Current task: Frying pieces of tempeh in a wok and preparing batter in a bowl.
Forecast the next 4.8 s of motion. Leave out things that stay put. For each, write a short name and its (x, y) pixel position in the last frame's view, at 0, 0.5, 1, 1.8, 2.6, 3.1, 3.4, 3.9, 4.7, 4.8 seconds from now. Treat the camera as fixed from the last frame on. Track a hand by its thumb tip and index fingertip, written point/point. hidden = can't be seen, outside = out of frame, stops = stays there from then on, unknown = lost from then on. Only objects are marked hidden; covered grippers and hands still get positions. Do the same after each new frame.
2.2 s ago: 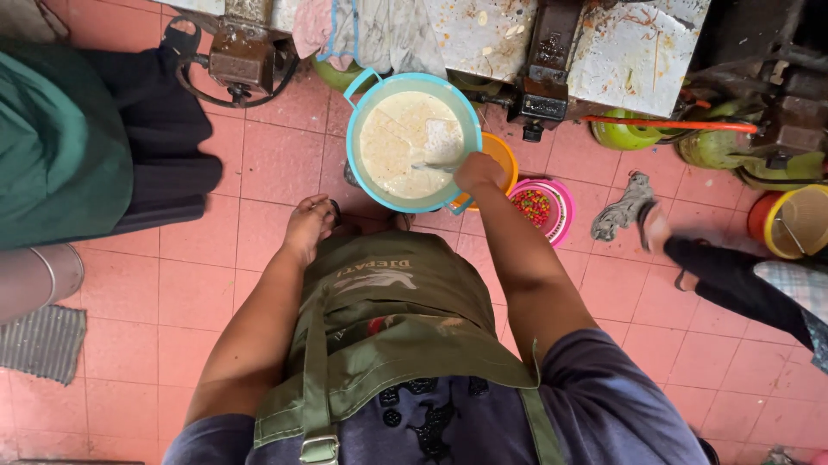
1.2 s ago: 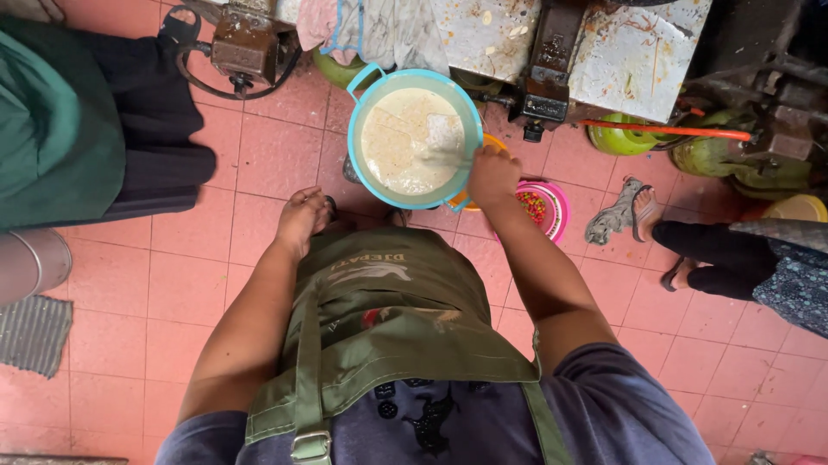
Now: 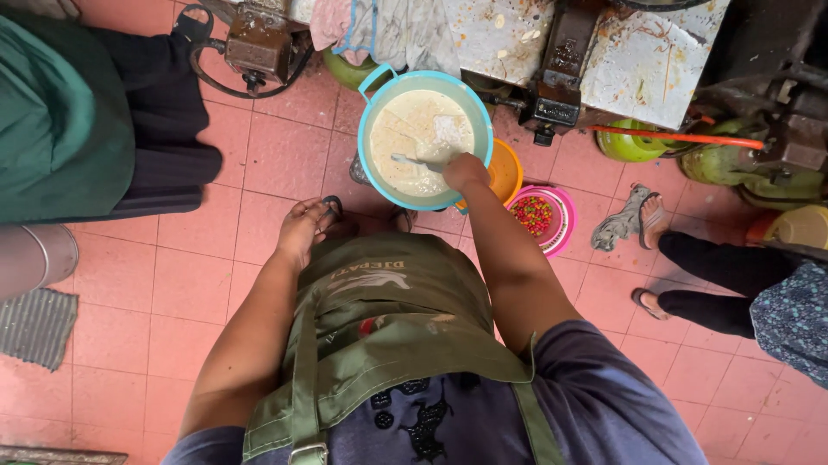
metal tongs: (422, 163) (431, 178) (441, 181) (436, 161) (398, 185) (439, 178) (440, 175) (436, 163) (435, 168) (441, 165)
left hand: (321, 206)/(321, 201) (330, 202)/(331, 196) (337, 205)/(337, 197) (348, 197)/(348, 190) (326, 163)/(331, 159) (339, 160)/(344, 157) (355, 137)/(356, 119) (347, 121)/(346, 106) (364, 118)/(369, 103) (364, 118)/(370, 106)
right hand: (448, 163)/(453, 167) (456, 194)/(454, 183) (462, 194)/(463, 192) (458, 183)/(453, 172) (408, 213)/(413, 207) (433, 215)/(444, 212) (437, 202)/(444, 195) (431, 190)/(437, 185) (432, 199)/(439, 192) (433, 195)/(441, 191)

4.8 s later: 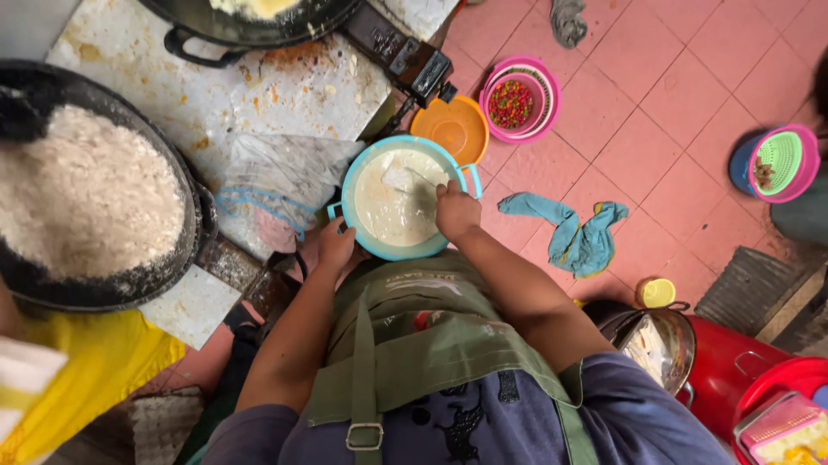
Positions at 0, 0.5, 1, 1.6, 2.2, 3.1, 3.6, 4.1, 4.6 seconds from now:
metal tongs: (420, 189) (429, 214) (430, 195) (435, 186) (415, 155) (427, 151) (417, 166) stops
left hand: (353, 228)/(346, 217) (355, 225)/(348, 217) (350, 232)/(344, 224) (347, 234)/(341, 227) (346, 243)/(347, 236) (352, 231)/(349, 226) (388, 202)/(376, 171) (486, 212)/(487, 175) (621, 233)/(631, 199)
right hand: (443, 206)/(444, 197) (457, 236)/(459, 222) (454, 215)/(456, 206) (456, 199)/(459, 192) (428, 152)/(431, 151) (433, 153)/(445, 119) (442, 198)/(451, 157) (496, 217)/(515, 174) (635, 237)/(664, 194)

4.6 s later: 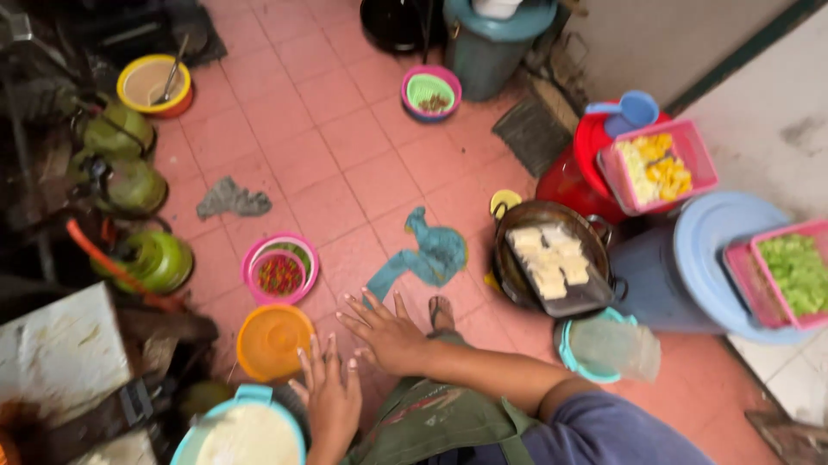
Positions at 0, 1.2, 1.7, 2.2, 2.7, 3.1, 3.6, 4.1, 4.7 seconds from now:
long metal spatula: hidden outside outside outside outside (260, 261) outside outside outside
left hand: (352, 364)/(330, 336) outside (461, 20)/(442, 4) (486, 45)/(460, 36) (440, 124)/(407, 119) (391, 296)/(356, 314) (325, 411)/(294, 451) outside outside
right hand: (360, 358)/(339, 315) outside (516, 49)/(520, 52) (527, 40)/(529, 43) (461, 81)/(468, 84) (331, 217)/(321, 220) (9, 413)/outside outside outside

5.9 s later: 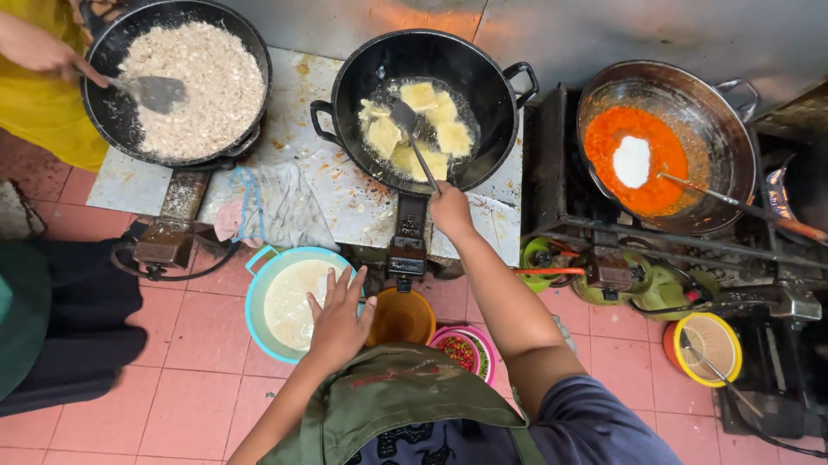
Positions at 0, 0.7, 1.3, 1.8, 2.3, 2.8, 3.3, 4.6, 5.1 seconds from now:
long metal spatula: (417, 150) (457, 152) (439, 182) (406, 170) (495, 135) (461, 163) (428, 163) (426, 170) (472, 106)
battered tempeh piece: (453, 138) (462, 138) (452, 134) (452, 134) (452, 134) (429, 138) hidden hidden hidden
left hand: (373, 303)/(362, 271) (380, 286)/(372, 252) (393, 286)/(383, 255) (390, 287)/(378, 256) (381, 292)/(370, 262) (381, 289)/(373, 265) (381, 291)/(374, 268) (380, 292)/(372, 269) (378, 294)/(368, 273)
right hand: (436, 191)/(436, 182) (475, 196)/(472, 188) (471, 217)/(470, 209) (445, 227)/(442, 207) (503, 176)/(505, 169) (485, 190)/(481, 190) (456, 204)/(457, 193) (461, 208)/(458, 201) (487, 138)/(487, 135)

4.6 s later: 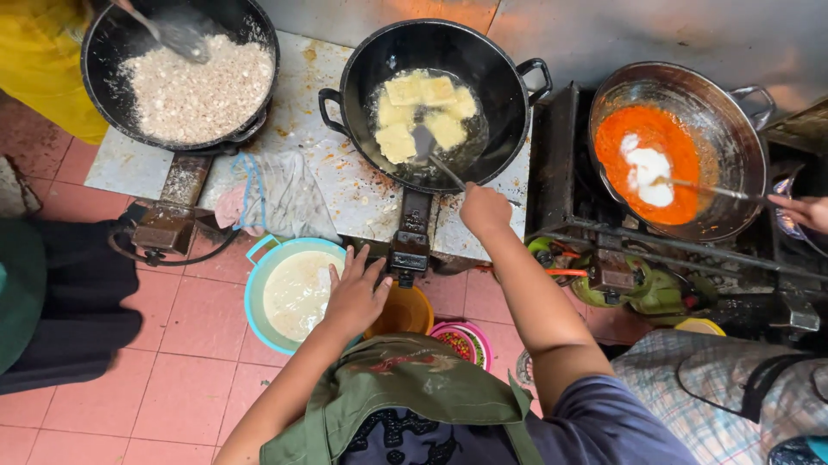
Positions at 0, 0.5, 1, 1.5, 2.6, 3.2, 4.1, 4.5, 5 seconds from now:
long metal spatula: (439, 163) (486, 100) (471, 103) (445, 127) (468, 122) (453, 116) (449, 122) (437, 123) (422, 128)
right hand: (472, 202)/(469, 195) (500, 133)/(500, 130) (486, 135)/(487, 133) (471, 145)/(466, 147) (484, 142)/(485, 146) (479, 134)/(475, 140) (467, 155)/(467, 148) (457, 154)/(456, 156) (452, 164)/(446, 156)

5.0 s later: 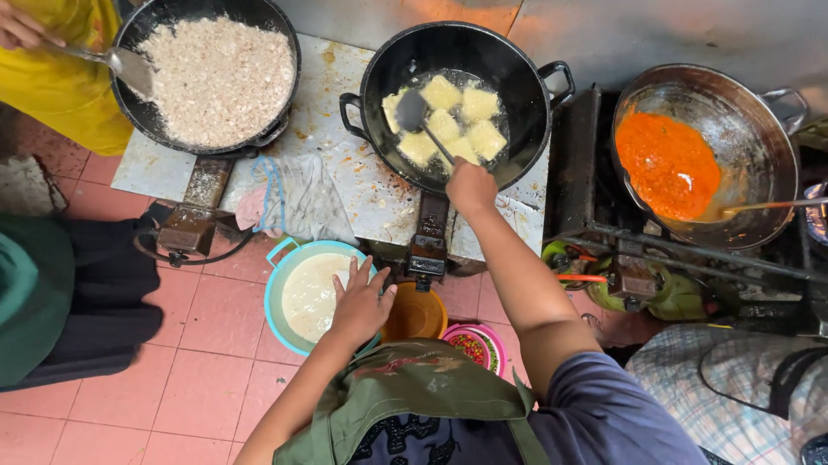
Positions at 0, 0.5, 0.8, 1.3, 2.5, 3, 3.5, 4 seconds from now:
long metal spatula: (432, 136) (466, 154) (466, 154) (486, 161) (472, 178) (456, 171) (448, 146) (494, 163)
right hand: (461, 172)/(456, 163) (489, 172)/(486, 170) (490, 173)/(483, 171) (511, 190)/(512, 187) (498, 231)/(494, 212) (488, 219)/(483, 198) (470, 192)/(466, 172) (517, 204)/(515, 186)

